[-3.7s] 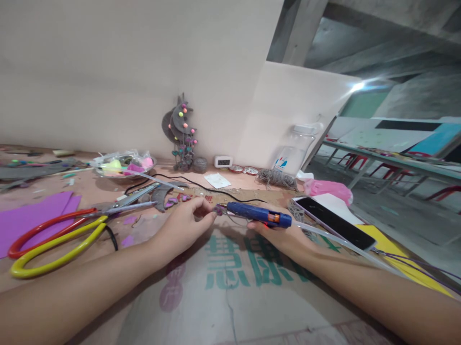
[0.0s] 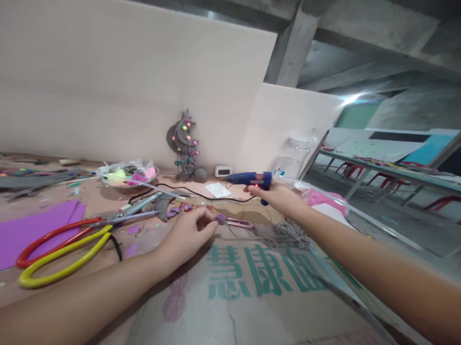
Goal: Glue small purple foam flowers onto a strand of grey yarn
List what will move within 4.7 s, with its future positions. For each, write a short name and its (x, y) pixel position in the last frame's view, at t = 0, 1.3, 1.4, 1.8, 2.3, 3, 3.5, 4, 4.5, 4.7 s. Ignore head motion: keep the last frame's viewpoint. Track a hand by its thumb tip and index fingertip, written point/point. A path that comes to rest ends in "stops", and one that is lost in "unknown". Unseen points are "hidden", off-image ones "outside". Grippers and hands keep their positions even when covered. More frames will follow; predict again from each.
blue hot glue gun: (252, 179) (236, 183) stops
grey yarn strand: (240, 237) (228, 222) (229, 223) (229, 223) (229, 223) (229, 225) (229, 225) (228, 224) (230, 227) hidden
left hand: (216, 222)/(214, 227) (216, 221)/(214, 226) (216, 222)/(214, 227) (218, 224)/(215, 229) (220, 226)/(217, 230) (222, 228)/(219, 231) (221, 221)/(221, 231) (217, 221)/(216, 230) (221, 225)/(222, 234) (222, 226)/(222, 235)
right hand: (249, 187)/(248, 189) (226, 228)/(231, 217) (228, 231)/(228, 214) (234, 222)/(233, 223) (229, 224)/(227, 221) (229, 222)/(229, 231) (229, 224)/(227, 231) (230, 228)/(229, 228) (229, 221)/(232, 228) (227, 221)/(230, 227)

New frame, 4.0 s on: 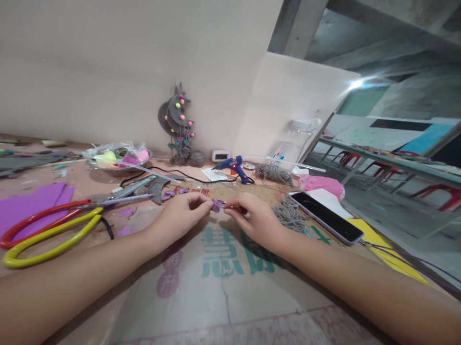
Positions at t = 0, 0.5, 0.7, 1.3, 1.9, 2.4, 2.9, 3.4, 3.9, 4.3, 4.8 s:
small purple foam flower: (217, 205) (221, 208) (220, 209) (221, 210) stops
left hand: (213, 202)/(212, 212) (217, 207)/(218, 216) (217, 208)/(218, 216) (220, 212)/(225, 215) (221, 213)/(228, 216) (220, 211)/(226, 217) (220, 212)/(225, 220) (220, 211)/(224, 222) (210, 195)/(209, 210) (222, 210)/(220, 205) (218, 212)/(221, 217)

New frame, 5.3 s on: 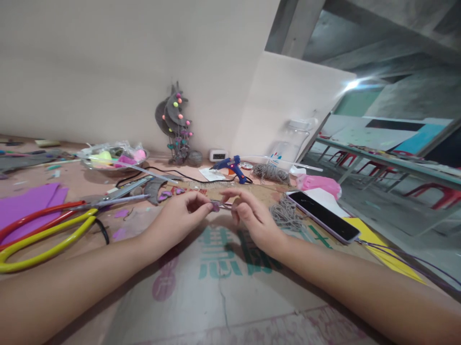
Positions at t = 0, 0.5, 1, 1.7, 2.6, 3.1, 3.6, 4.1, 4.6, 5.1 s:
small purple foam flower: (215, 206) (215, 205) (215, 207) (216, 208) (216, 206) (219, 207) (219, 208) (219, 209) (217, 212) (216, 216)
right hand: (238, 201)/(223, 195) (240, 193)/(239, 205) (233, 204)/(231, 207) (219, 215)/(223, 203) (218, 214)/(223, 202) (223, 206)/(226, 209) (220, 206)/(223, 213) (221, 206)/(222, 209) (221, 208)/(220, 213) (219, 212)/(217, 216)

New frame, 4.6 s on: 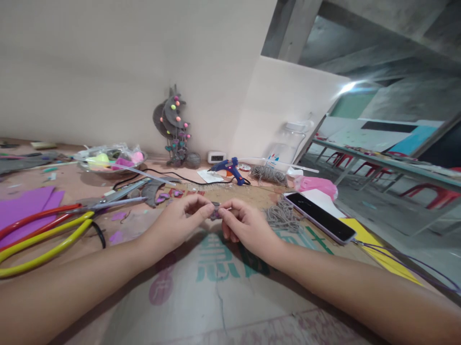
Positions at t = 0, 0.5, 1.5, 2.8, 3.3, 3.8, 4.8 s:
pink thread snips: (226, 204) (226, 204) (226, 204) (226, 204) (226, 204) (226, 204) (232, 196)

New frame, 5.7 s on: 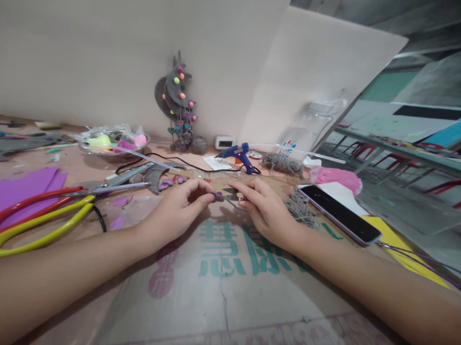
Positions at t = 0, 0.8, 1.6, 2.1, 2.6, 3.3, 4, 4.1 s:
small purple foam flower: (218, 196) (219, 201) (220, 201) (221, 203) (224, 201) (224, 207) (223, 203) (224, 202)
left hand: (213, 195)/(213, 197) (216, 198)/(215, 202) (217, 199)/(216, 202) (218, 201)/(217, 204) (219, 203)/(218, 206) (219, 213)/(219, 220) (220, 206)/(216, 214) (220, 206)/(216, 213)
right hand: (243, 200)/(228, 184) (240, 202)/(226, 191) (242, 200)/(229, 188) (244, 189)/(235, 180) (230, 205)/(222, 199) (227, 206)/(228, 212) stops

